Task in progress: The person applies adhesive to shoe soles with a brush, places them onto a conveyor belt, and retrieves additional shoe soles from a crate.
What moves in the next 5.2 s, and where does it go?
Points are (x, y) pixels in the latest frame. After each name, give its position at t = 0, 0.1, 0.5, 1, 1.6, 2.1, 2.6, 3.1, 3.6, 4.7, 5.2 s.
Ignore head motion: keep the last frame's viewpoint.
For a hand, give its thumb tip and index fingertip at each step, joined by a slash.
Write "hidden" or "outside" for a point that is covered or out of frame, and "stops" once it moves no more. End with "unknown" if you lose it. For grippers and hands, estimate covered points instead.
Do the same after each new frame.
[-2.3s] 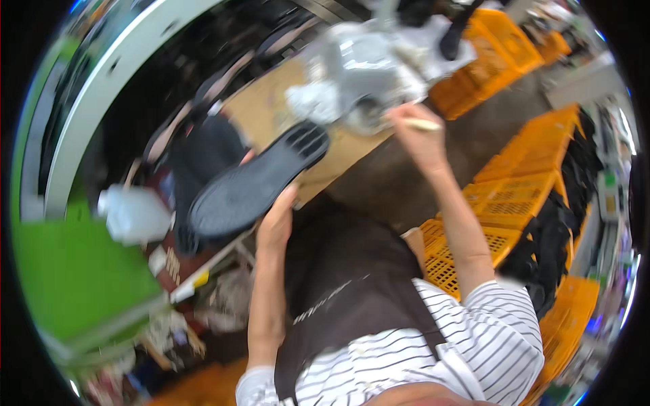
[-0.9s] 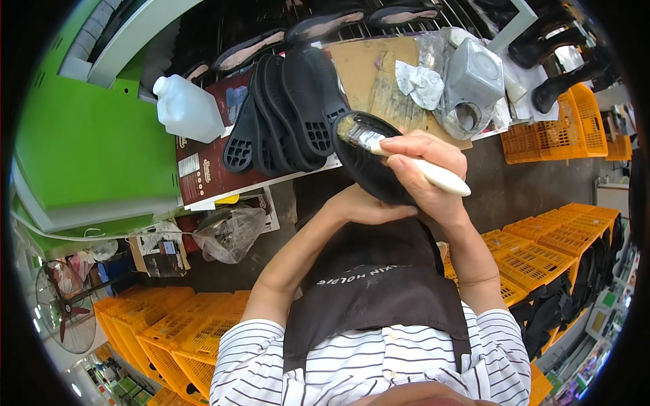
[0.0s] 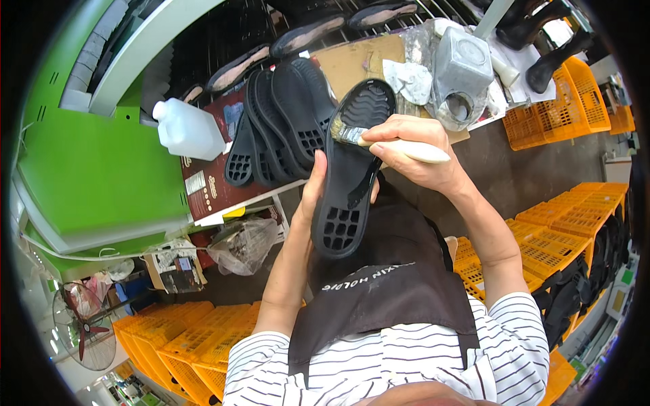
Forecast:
white-handled glue brush: (391, 145) (386, 155) (374, 189) (376, 205) (369, 201) (377, 187) (434, 143) (428, 129) (416, 140) (392, 128) (371, 145)
black rubber shoe sole: (350, 171) (348, 169) (338, 157) (340, 164) (355, 191) (355, 198) (337, 182) (349, 192) (350, 172) (340, 153) (335, 139)
left hand: (308, 148)/(373, 162) (306, 144)/(369, 156) (298, 129)/(351, 127) (310, 126)/(356, 129) (369, 174)/(379, 172) (369, 199)/(379, 187) (322, 140)/(362, 160) (328, 151)/(372, 170) (326, 150)/(369, 172) (306, 130)/(356, 140) (299, 123)/(352, 141)
right hand: (375, 148)/(370, 136) (371, 160)/(366, 147) (363, 195)/(355, 183) (369, 215)/(356, 202) (381, 219)/(359, 207) (391, 204)/(371, 208) (434, 164)/(418, 154) (418, 139)/(408, 131) (401, 140)/(401, 141) (384, 137)/(373, 129) (365, 143)/(359, 143)

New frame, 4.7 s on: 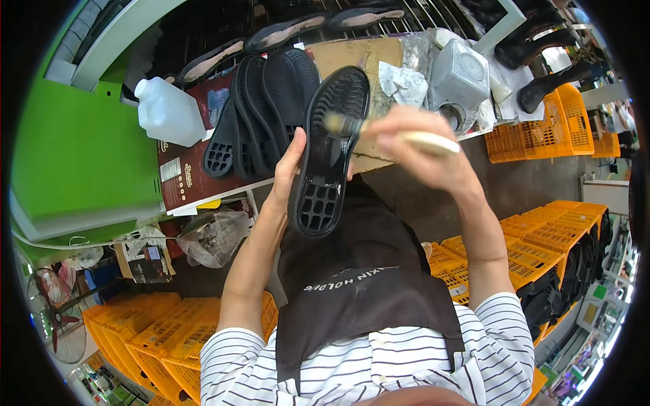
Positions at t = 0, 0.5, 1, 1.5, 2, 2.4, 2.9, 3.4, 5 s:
white-handled glue brush: (391, 133) (367, 148) (371, 175) (351, 221) (383, 155) (503, 135) (463, 144) (455, 153) (480, 152)
black rubber shoe sole: (330, 152) (328, 135) (320, 135) (322, 130) (335, 138) outside hidden hidden hidden
black rubber shoe sole: (283, 101) (283, 101) (283, 101) (283, 101) (283, 101) (283, 101) (283, 101) (283, 101) (315, 128)
left hand: (297, 124)/(348, 141) (291, 116)/(343, 140) (285, 116)/(339, 132) (291, 105)/(345, 122) (302, 117)/(349, 127) outside outside (299, 122)/(272, 117) (369, 145)/(324, 82)
right hand: (381, 141)/(372, 132) (361, 146)/(354, 145) (364, 175)/(359, 166) (364, 225)/(342, 222) (385, 160)/(376, 154) (509, 140)/(501, 129) (459, 144)/(454, 139) (450, 147)/(445, 141) (485, 143)/(476, 139)

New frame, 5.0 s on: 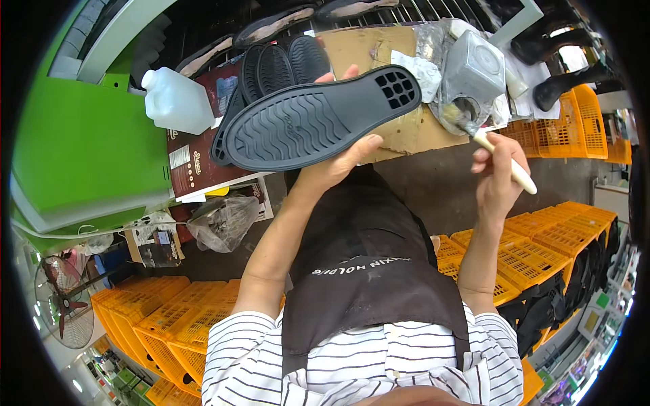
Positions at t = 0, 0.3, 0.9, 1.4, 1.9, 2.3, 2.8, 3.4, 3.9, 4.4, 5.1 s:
white-handled glue brush: (491, 148) (415, 143) (383, 157) (400, 92) (376, 123) (367, 136) (367, 140) (364, 126) (356, 186) (355, 184) (398, 173)
black rubber shoe sole: (320, 120) (338, 138) (351, 145) (352, 158) (328, 142) (324, 132) (328, 138) (320, 125) (320, 135) (334, 177) (331, 184)
left hand: (376, 138)/(329, 73) (399, 148)/(362, 91) (391, 176)/(396, 157) (333, 165)/(375, 170) (281, 121)/(348, 136) (286, 118)/(343, 131) (299, 120)/(340, 125) (288, 100)/(325, 101) (295, 102)/(338, 106) (352, 147)/(364, 153) (347, 155)/(366, 170)
right hand: (496, 140)/(487, 135) (413, 136)/(405, 127) (366, 146)/(360, 136) (387, 82)/(380, 80) (358, 122)/(351, 116) (347, 137)/(341, 133) (350, 138)/(345, 132) (343, 125)/(339, 118) (344, 183)/(334, 177) (359, 200)/(349, 181) (404, 192)/(391, 188)

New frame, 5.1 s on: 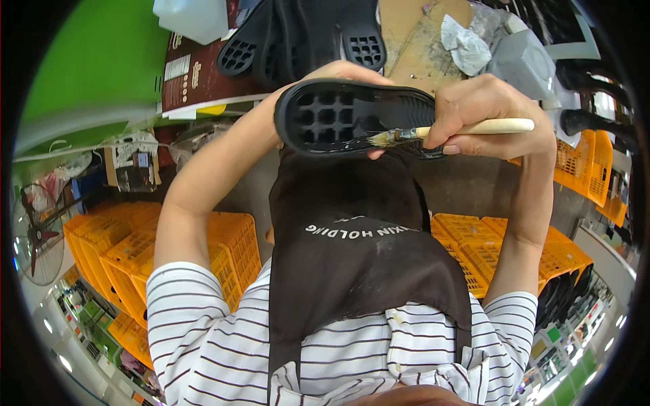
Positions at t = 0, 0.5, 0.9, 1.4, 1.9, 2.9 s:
white-handled glue brush: (449, 131) (457, 115) (477, 99) (405, 145) (414, 130) (528, 159)
black rubber shoe sole: (361, 120) (367, 123) (376, 120) (373, 91) (366, 81) hidden
left hand: (387, 94)/(403, 118) (361, 70)/(399, 109) (358, 71)/(392, 100) (343, 56)/(383, 74) (335, 55)/(379, 76) unknown
right hand: (449, 154)/(438, 145) (454, 129)/(443, 113) (464, 90)/(462, 85) (409, 155)/(396, 139) (405, 133)/(399, 118) (524, 155)/(519, 139)

